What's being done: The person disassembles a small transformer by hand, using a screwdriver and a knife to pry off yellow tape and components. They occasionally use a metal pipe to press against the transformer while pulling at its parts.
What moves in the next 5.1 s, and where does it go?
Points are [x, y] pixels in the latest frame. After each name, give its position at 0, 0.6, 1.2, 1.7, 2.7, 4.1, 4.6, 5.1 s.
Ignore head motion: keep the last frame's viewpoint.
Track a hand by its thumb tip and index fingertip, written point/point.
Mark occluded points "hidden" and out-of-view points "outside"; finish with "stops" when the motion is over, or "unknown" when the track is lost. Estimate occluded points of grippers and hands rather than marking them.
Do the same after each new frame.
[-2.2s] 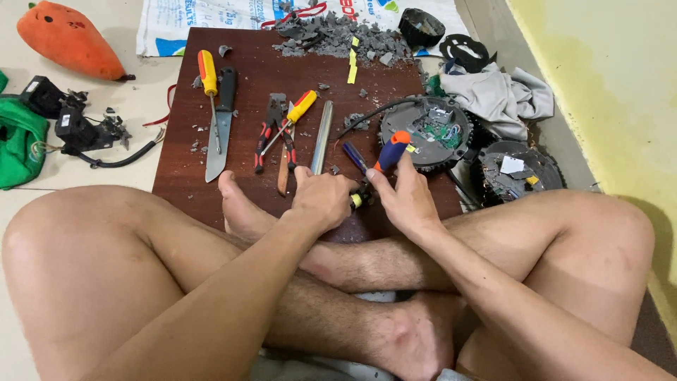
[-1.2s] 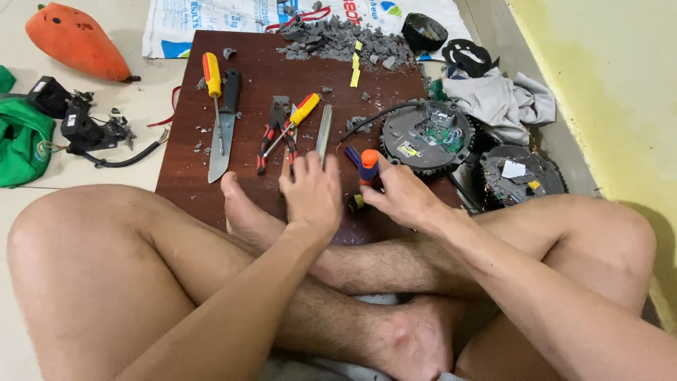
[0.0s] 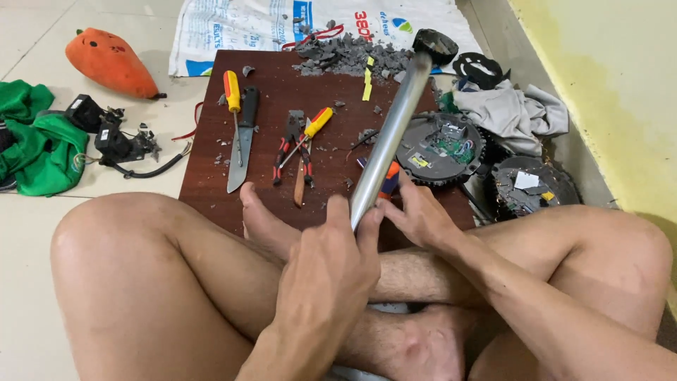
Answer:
silver metal pipe: [387, 150] [396, 148] [377, 192] [337, 184] [338, 172] [338, 172] [336, 169] [372, 155]
blue and orange screwdriver: [388, 184] [395, 191] [392, 194] [379, 193] [406, 176] [382, 179] [379, 186] [375, 188]
small yellow-taped transformer: [297, 223] [297, 223] [297, 223] [297, 223] hidden [365, 217] stops
left hand: [375, 214]/[349, 230] [387, 224]/[358, 238] [376, 243]/[350, 255] [342, 189]/[328, 195] [288, 205]/[285, 204] [361, 224]/[365, 215] [328, 197]/[322, 191] [350, 204]/[333, 229]
right hand: [379, 199]/[381, 188] [378, 204]/[387, 190] [377, 205]/[384, 193] [379, 214]/[385, 197] [390, 189]/[406, 197] [370, 196]/[384, 189] [367, 204]/[380, 191] [364, 206]/[377, 190]

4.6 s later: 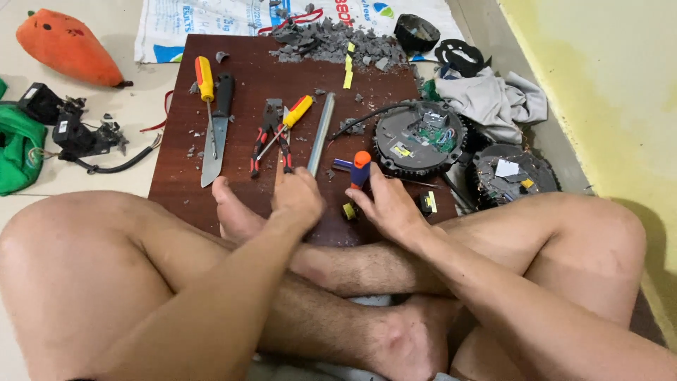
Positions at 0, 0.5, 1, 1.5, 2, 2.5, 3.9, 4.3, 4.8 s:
silver metal pipe: [315, 159] [347, 142] [360, 102] [340, 184] [314, 146] [322, 147] [301, 153] stops
blue and orange screwdriver: [360, 175] [352, 178] [359, 175] [358, 185] [402, 165] [377, 173] stops
left hand: [309, 188]/[302, 182] [327, 195]/[311, 221] [348, 187]/[320, 218] [334, 233]/[312, 254] [310, 167]/[291, 181] [320, 175]/[312, 160] [349, 220]/[339, 200] [352, 209]/[342, 201] [357, 206]/[346, 199]
right hand: [348, 194]/[362, 180] [344, 196]/[358, 179] [350, 192]/[352, 173] [356, 198]/[362, 185] [386, 172]/[401, 174] [358, 216]/[366, 204] [355, 205]/[349, 197] [349, 197]/[344, 201] [354, 191]/[355, 203]

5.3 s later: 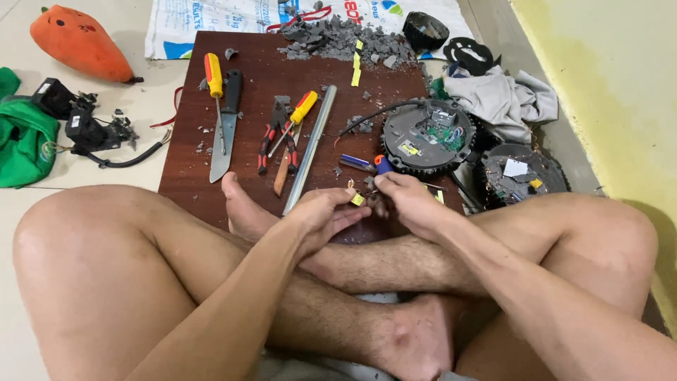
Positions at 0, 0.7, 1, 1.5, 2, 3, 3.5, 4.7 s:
small yellow-taped transformer: [358, 198] [353, 200] [355, 201] [362, 199] [366, 202] [371, 209] [396, 191] [417, 179]
wooden-handled knife: [285, 163] [285, 163] [285, 163] [285, 163] [285, 163] [285, 163] [286, 149] [394, 215]
left hand: [357, 189]/[358, 192] [352, 190]/[354, 192] [351, 205]/[353, 189] [361, 207]/[364, 186] [369, 213]/[366, 193] [366, 207]/[362, 200] [284, 157]/[278, 163] [379, 207]/[384, 223]
right hand: [375, 180]/[366, 184] [374, 183]/[371, 178] [477, 138]/[475, 141] [359, 200]/[373, 219] [377, 196]/[377, 205] [369, 204]/[370, 202] [393, 189]/[385, 185] [408, 185]/[397, 172]

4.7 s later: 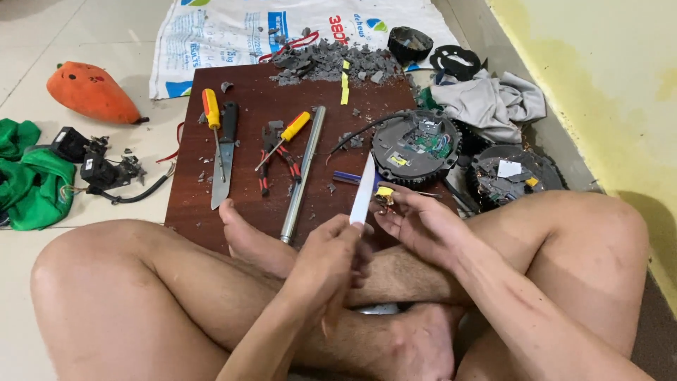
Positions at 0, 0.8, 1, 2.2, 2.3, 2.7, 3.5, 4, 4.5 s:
small yellow-taped transformer: [384, 196] [379, 197] [379, 198] [377, 203] [363, 235] [370, 213] [371, 212] stops
wooden-handled knife: [352, 233] [368, 228] [370, 228] [354, 279] [343, 262] [344, 276] [341, 290] [369, 292] [377, 293]
left hand: [359, 223]/[363, 238] [370, 229]/[377, 258] [372, 229]/[379, 256] [365, 220]/[375, 239] [331, 188]/[343, 203] [362, 237]/[369, 241] [365, 228]/[373, 246] [370, 219]/[375, 231] [368, 220]/[375, 229]
right hand: [393, 198]/[382, 187] [385, 197]/[373, 187] [386, 198]/[374, 188] [381, 201]/[372, 195] [353, 236]/[342, 225] [370, 211]/[361, 201] [375, 209]/[368, 204] [378, 207]/[374, 204] [379, 205]/[379, 208]

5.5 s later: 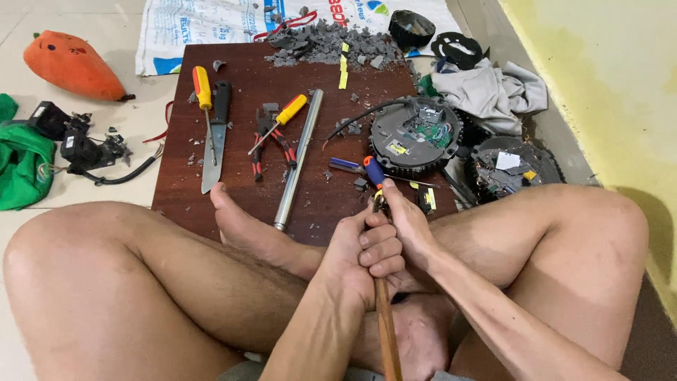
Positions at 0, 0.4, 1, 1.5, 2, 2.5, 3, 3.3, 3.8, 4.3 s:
small yellow-taped transformer: [380, 199] [380, 198] [389, 206] [390, 207] [390, 209] [388, 205] [389, 205] [396, 203] stops
wooden-handled knife: [381, 286] [383, 280] [355, 271] [357, 273] [368, 288] [380, 285] [306, 211] [335, 214] [389, 217] [389, 217]
left hand: [380, 206]/[372, 219] [362, 209]/[357, 224] [377, 205]/[389, 241] [378, 211]/[388, 246] [384, 213]/[385, 236] [384, 206]/[378, 235] [296, 141]/[307, 150] [384, 203]/[384, 195] [390, 217]/[390, 196] [388, 217]/[389, 197]
right hand: [381, 180]/[370, 200] [382, 183]/[369, 205] [395, 191]/[376, 200] [392, 192]/[376, 200] [390, 196]/[382, 206] [399, 191]/[375, 201] [392, 190]/[378, 197] [403, 186]/[388, 197] [405, 190]/[382, 196] [404, 190]/[381, 198]

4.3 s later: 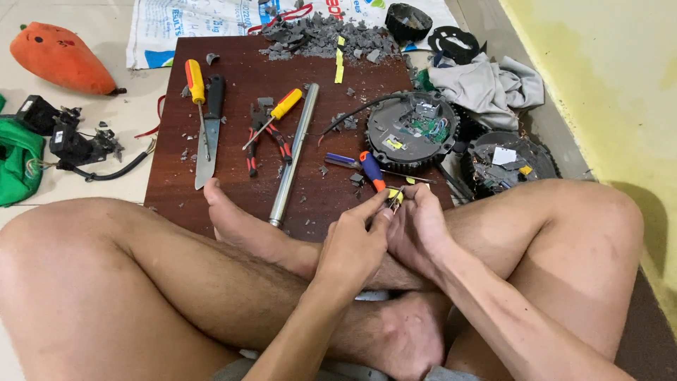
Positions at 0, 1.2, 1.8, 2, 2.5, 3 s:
left hand: [384, 214]/[385, 194] [382, 210]/[388, 196] [381, 212]/[389, 196] [371, 200]/[378, 183] [385, 214]/[390, 195] [383, 217]/[392, 199]

